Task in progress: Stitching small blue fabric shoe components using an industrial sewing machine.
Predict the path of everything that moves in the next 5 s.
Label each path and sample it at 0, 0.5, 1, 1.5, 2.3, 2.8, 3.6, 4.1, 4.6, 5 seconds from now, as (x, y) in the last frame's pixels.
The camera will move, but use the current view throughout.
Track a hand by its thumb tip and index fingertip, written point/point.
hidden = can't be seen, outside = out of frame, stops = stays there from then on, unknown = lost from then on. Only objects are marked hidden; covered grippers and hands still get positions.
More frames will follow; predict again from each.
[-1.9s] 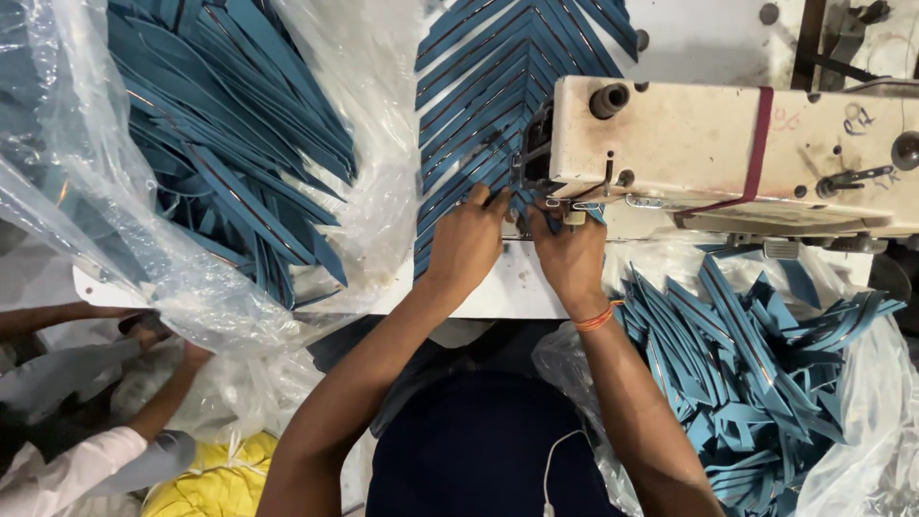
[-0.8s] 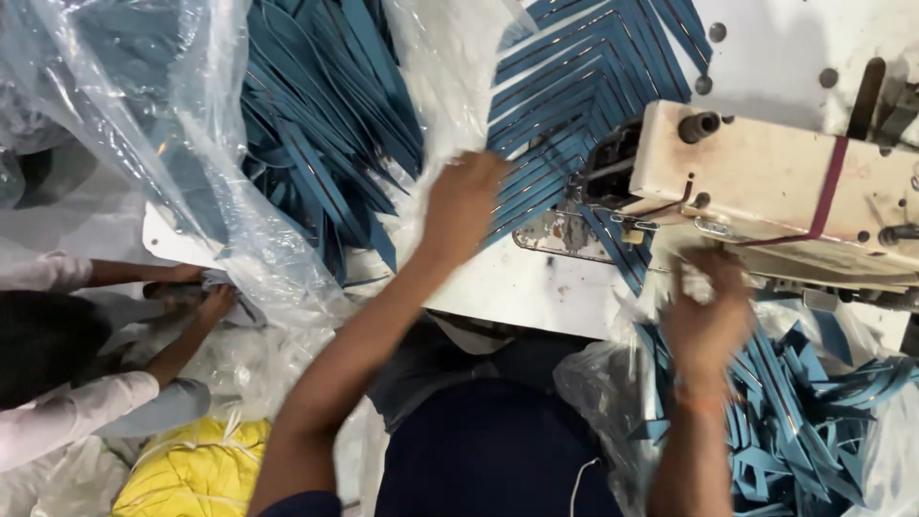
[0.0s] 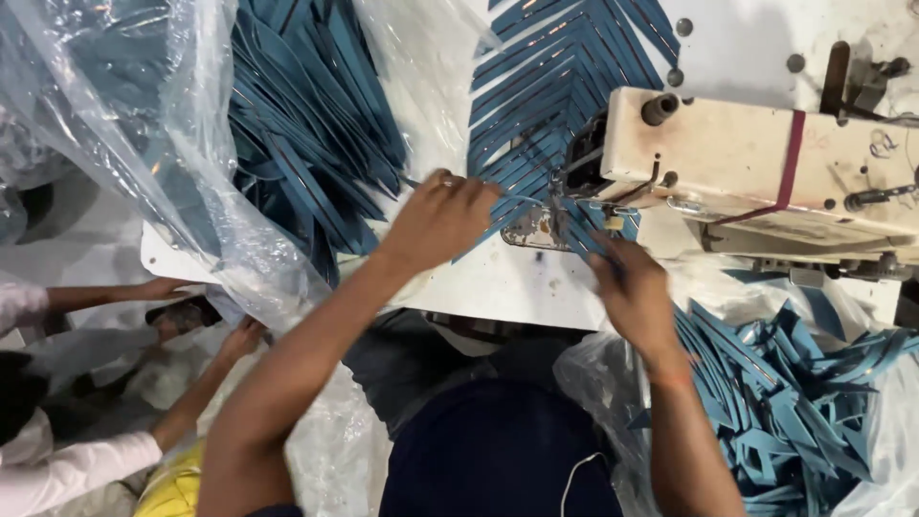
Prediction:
long blue fabric strip: (414, 184) (474, 231) (487, 227) (485, 225) (496, 215) (496, 215) (496, 215) hidden hidden hidden
long blue fabric strip: hidden hidden hidden hidden hidden hidden (404, 168) (477, 224) (491, 223) (489, 221)
short blue fabric strip: hidden hidden hidden hidden (707, 319) (605, 254) (594, 249) (592, 235) hidden hidden
left hand: (473, 202)/(480, 188) (509, 235)/(526, 205) (515, 228)/(530, 193) (514, 217)/(529, 182) (378, 176)/(388, 153) (373, 157)/(375, 147) (382, 158)/(392, 146) (509, 206)/(516, 193) (518, 221)/(530, 201) (519, 217)/(530, 194)
right hand: (597, 258)/(600, 235) (570, 229)/(577, 217) (562, 217)/(573, 216) (563, 203)/(566, 198) (713, 323)/(727, 316) (625, 278)/(632, 259) (596, 273)/(596, 247) (574, 226)/(580, 218) (566, 215)/(570, 219) (564, 210)/(569, 217)

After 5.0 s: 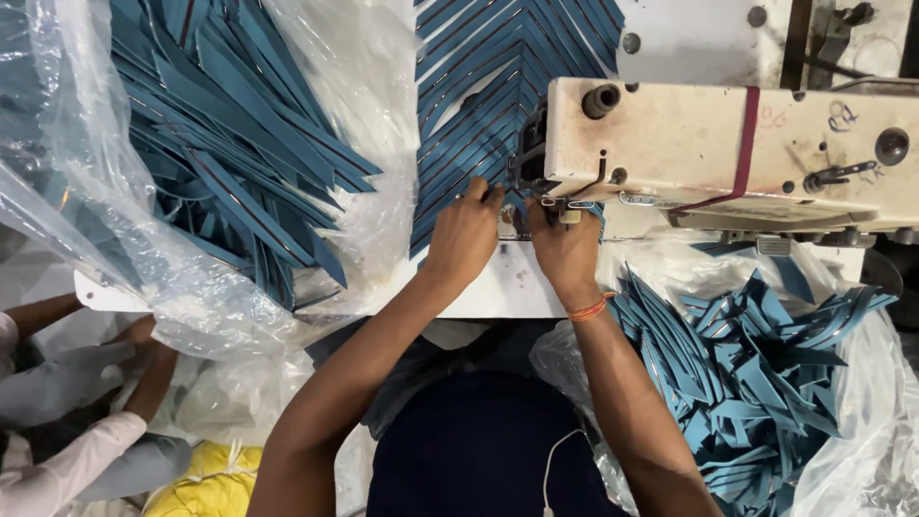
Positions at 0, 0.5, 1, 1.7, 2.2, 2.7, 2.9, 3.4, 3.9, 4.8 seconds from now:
long blue fabric strip: hidden hidden hidden (298, 155) (455, 232) (458, 237) (454, 236) (451, 221) (448, 209) (458, 230)
short blue fabric strip: hidden hidden hidden (615, 243) (567, 227) (557, 225) (553, 228) hidden hidden (564, 238)
left hand: (487, 212)/(497, 186) (491, 211)/(498, 172) (349, 176)/(371, 154) (300, 164)/(307, 155) (495, 232)/(487, 200) (485, 227)/(495, 191) (485, 225)/(494, 191) (482, 214)/(493, 175) (476, 185)/(474, 167) (330, 177)/(342, 163)
right hand: (532, 202)/(539, 209) (534, 189)/(542, 176) (634, 265)/(655, 254) (631, 251)/(635, 233) (537, 232)/(543, 218) (535, 217)/(543, 219) (533, 214)/(542, 221) (530, 202)/(535, 193) (558, 205)/(567, 196) (602, 277)/(595, 253)

